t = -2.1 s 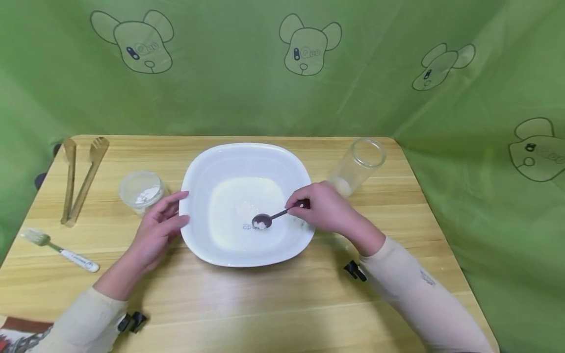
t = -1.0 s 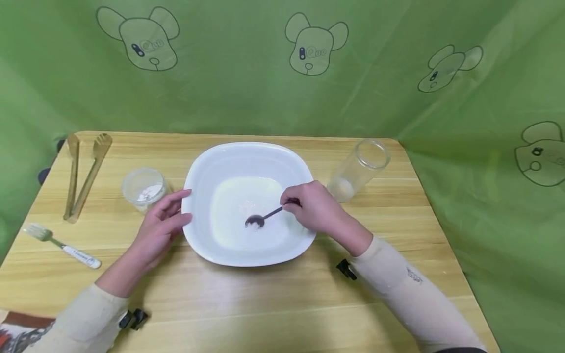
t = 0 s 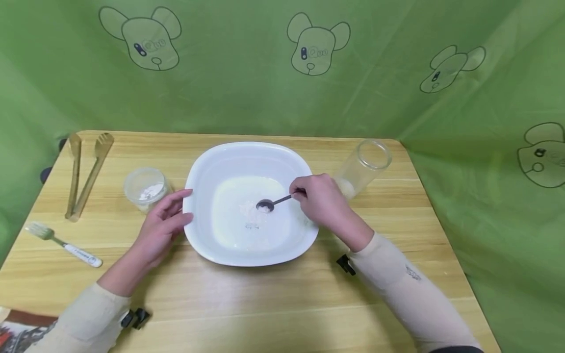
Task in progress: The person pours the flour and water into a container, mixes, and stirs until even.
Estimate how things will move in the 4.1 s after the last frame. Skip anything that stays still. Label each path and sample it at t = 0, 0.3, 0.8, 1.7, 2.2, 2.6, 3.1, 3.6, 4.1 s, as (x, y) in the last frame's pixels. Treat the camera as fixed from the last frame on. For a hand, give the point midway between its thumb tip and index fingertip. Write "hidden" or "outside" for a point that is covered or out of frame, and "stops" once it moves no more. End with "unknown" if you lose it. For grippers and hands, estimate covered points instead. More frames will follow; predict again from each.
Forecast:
dark brown spoon: (282, 200) (274, 220) (272, 209) (283, 217) (289, 215) (279, 223) (276, 214) (269, 215) (272, 197)
right hand: (306, 195) (301, 206) (299, 202) (305, 207) (314, 206) (305, 210) (304, 204) (298, 204) (300, 193)

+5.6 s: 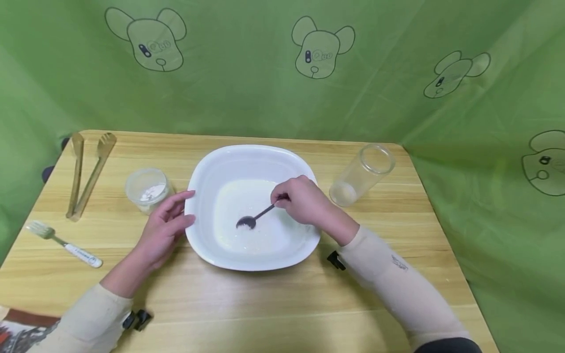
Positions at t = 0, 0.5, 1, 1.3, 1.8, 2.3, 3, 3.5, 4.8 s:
dark brown spoon: (262, 213) (268, 195) (282, 204) (262, 209) (272, 200) (276, 216) (281, 226) (272, 219) (264, 216)
right hand: (291, 202) (296, 189) (306, 197) (292, 201) (299, 194) (303, 206) (308, 214) (301, 210) (293, 209)

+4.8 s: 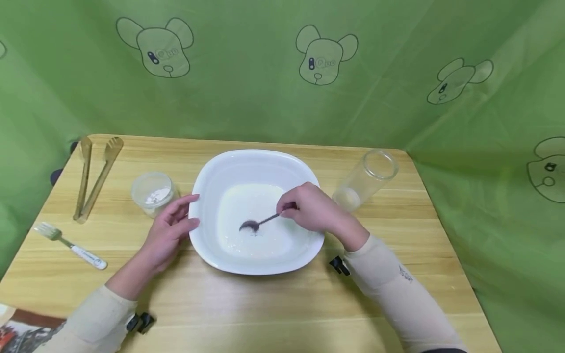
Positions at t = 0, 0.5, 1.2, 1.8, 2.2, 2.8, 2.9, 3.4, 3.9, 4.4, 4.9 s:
dark brown spoon: (267, 220) (293, 205) (276, 233) (262, 208) (272, 233) (247, 222) (248, 231) (245, 228) (273, 210) (289, 217) (280, 223)
right hand: (296, 213) (318, 201) (304, 220) (291, 202) (296, 220) (275, 215) (278, 219) (276, 218) (299, 203) (313, 207) (305, 210)

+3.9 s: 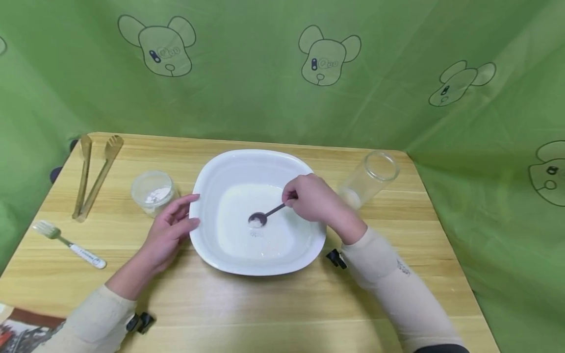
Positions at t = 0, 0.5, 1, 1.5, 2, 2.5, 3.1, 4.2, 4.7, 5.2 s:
dark brown spoon: (274, 211) (290, 218) (281, 224) (268, 219) (270, 197) (270, 196) (266, 201) (256, 210) (257, 203) (281, 205)
right hand: (300, 204) (315, 208) (306, 211) (297, 208) (297, 195) (296, 194) (292, 195) (285, 205) (285, 201) (305, 197)

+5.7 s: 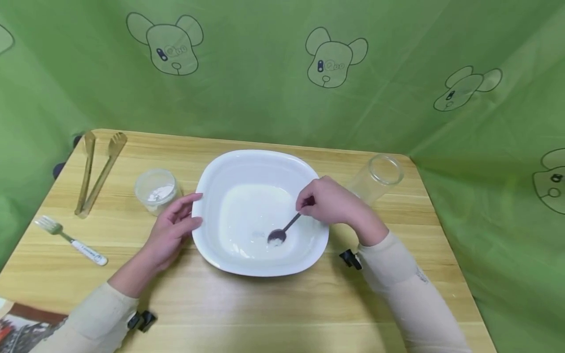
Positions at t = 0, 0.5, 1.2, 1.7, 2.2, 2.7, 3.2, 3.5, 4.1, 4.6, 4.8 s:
dark brown spoon: (290, 223) (283, 209) (282, 216) (286, 215) (290, 198) (300, 194) (285, 228) (282, 213) (281, 217) (289, 212) (294, 226)
right hand: (314, 209) (311, 201) (309, 204) (315, 203) (316, 194) (323, 190) (310, 211) (309, 205) (308, 208) (316, 204) (319, 211)

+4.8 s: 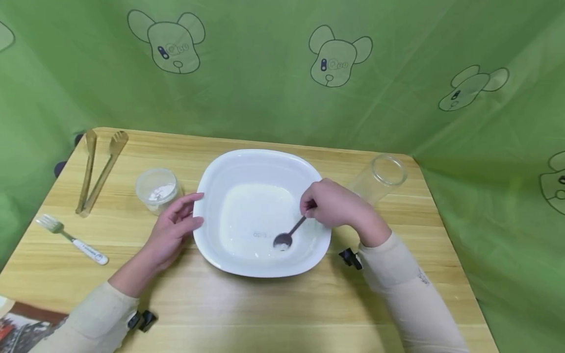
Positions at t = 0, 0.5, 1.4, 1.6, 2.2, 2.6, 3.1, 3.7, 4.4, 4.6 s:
dark brown spoon: (296, 227) (278, 200) (267, 217) (291, 199) (289, 221) (291, 210) (296, 204) (290, 214) (285, 221) (300, 230)
right hand: (321, 212) (304, 196) (295, 207) (313, 195) (314, 208) (318, 202) (320, 199) (315, 207) (313, 211) (322, 215)

